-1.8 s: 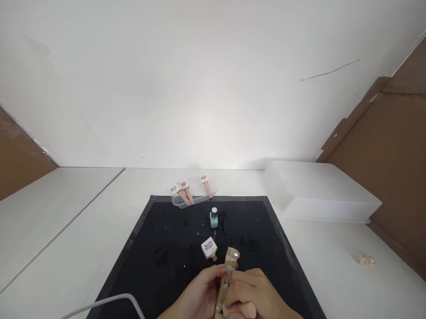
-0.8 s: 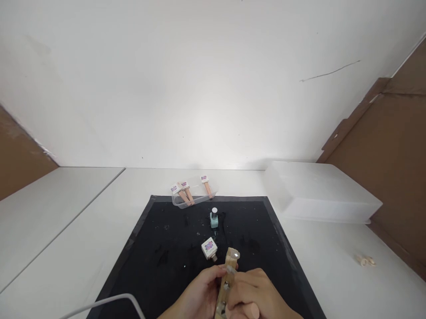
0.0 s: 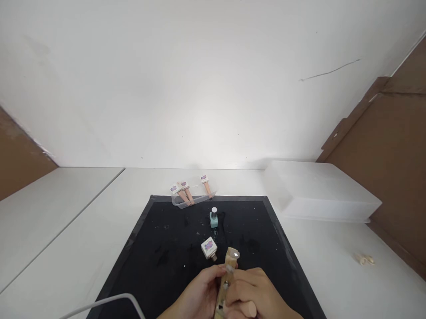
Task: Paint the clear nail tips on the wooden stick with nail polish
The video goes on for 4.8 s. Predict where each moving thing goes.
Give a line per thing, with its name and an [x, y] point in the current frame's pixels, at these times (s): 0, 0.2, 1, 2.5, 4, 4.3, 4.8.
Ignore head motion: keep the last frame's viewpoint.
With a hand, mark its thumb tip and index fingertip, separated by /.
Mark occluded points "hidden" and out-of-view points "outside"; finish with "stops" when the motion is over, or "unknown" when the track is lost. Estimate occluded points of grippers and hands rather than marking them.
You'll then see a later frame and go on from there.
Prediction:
right hand: [227, 313]/[232, 315] [228, 307]/outside [229, 304]/[237, 316] [230, 310]/[233, 313] [230, 305]/[239, 317] [227, 311]/[231, 315] [233, 314]/[237, 318]

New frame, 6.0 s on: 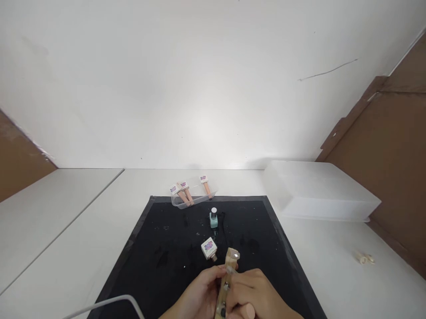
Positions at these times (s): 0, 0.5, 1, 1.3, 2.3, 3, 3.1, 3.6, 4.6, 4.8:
pink nail polish brush cap: [244, 312] [245, 312] [248, 313] [246, 312] [246, 309] [245, 312] [246, 312] [249, 313] [249, 295] [252, 293]
right hand: [227, 316]/[232, 318] [225, 314]/[230, 314] [230, 317]/outside [229, 316]/[230, 316] [225, 308]/[233, 317] [225, 311]/outside [224, 308]/outside [230, 308]/outside [237, 283]/[241, 302] [241, 281]/[244, 302]

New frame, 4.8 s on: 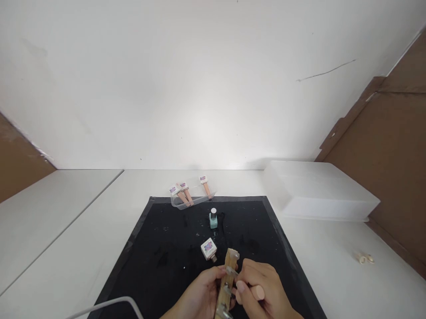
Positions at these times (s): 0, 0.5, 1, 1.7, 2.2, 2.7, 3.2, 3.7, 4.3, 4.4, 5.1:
pink nail polish brush cap: [252, 293] [248, 290] [252, 289] [251, 293] [249, 296] [253, 294] [256, 292] [253, 280] [256, 282] [258, 281] [256, 285]
right hand: [240, 282]/[243, 303] [236, 280]/[237, 297] [240, 277]/[241, 299] [238, 278]/[244, 301] [235, 288]/[236, 300] [237, 282]/[249, 306] [242, 280]/[248, 302] [243, 272]/[241, 289] [244, 267]/[250, 291] [247, 269]/[249, 290] [244, 272]/[247, 291]

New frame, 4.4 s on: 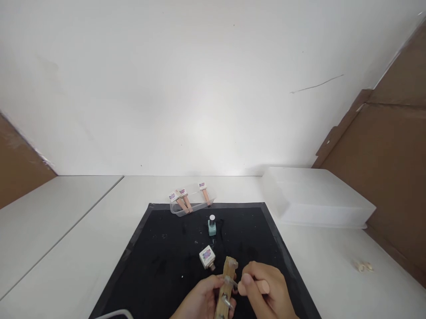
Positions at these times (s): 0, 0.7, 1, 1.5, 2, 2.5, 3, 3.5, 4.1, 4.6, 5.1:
wooden stick with clear nail tips: [225, 295] [225, 293] [224, 293] [225, 293] [224, 293] [225, 293] [225, 293] [225, 295] [224, 295] [225, 297] [225, 310]
pink nail polish brush cap: [254, 287] [253, 290] [247, 291] [250, 286] [252, 284] [249, 276] [246, 278] [249, 279] [257, 282] [259, 281] [256, 254]
left hand: [224, 279]/[232, 281] [225, 278]/[232, 281] [228, 279]/[232, 278] [227, 276]/[233, 279] [226, 276]/[233, 277] [227, 275]/[231, 283] [228, 276]/[234, 282] [227, 278]/[233, 285] [225, 280]/[234, 284] [226, 279]/[234, 283] [226, 291]/[235, 293]
right hand: [244, 275]/[246, 296] [241, 278]/[244, 297] [237, 285]/[234, 295] [241, 278]/[238, 291] [243, 271]/[244, 293] [242, 265]/[239, 283] [237, 269]/[236, 286] [241, 265]/[241, 287] [249, 267]/[252, 293] [250, 266]/[254, 293] [253, 242]/[243, 249]

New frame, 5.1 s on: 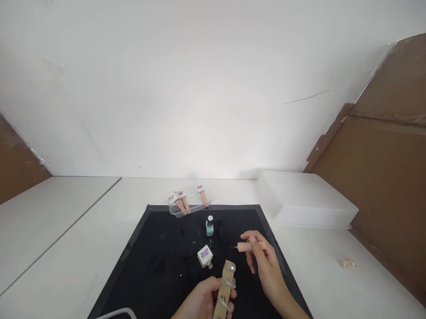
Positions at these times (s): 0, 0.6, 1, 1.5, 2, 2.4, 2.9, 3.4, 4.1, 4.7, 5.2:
wooden stick with clear nail tips: [224, 297] [222, 292] [221, 283] stops
pink nail polish brush cap: [252, 246] [249, 246] [249, 266] [240, 283] [247, 277] stops
left hand: [225, 281]/[232, 282] [223, 279]/[229, 281] [221, 271]/[227, 272] stops
right hand: [249, 236]/[240, 243] [240, 237]/[241, 255] [238, 255]/[241, 275] [227, 280]/[229, 294] [235, 272]/[240, 288] [233, 269]/[239, 287] [234, 271]/[240, 288] [233, 272]/[239, 288] [232, 278]/[237, 293] [231, 277]/[237, 292] [233, 274]/[239, 289]

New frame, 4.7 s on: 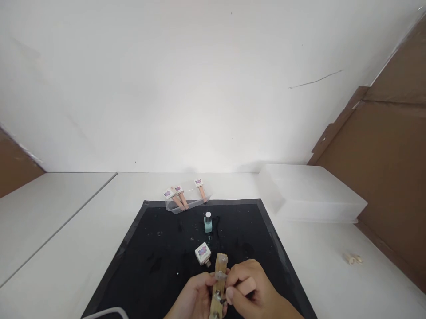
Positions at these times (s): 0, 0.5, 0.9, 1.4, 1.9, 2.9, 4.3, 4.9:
pink nail polish brush cap: [242, 290] [243, 288] [240, 289] [239, 288] [239, 288] [240, 290] [241, 317] hidden
right hand: [227, 288]/[234, 305] [230, 285]/[237, 302] [227, 287]/[230, 301] [225, 287]/[226, 299] [225, 289]/[225, 300] [226, 290]/[227, 302] [221, 313]/[227, 318] [226, 307]/outside

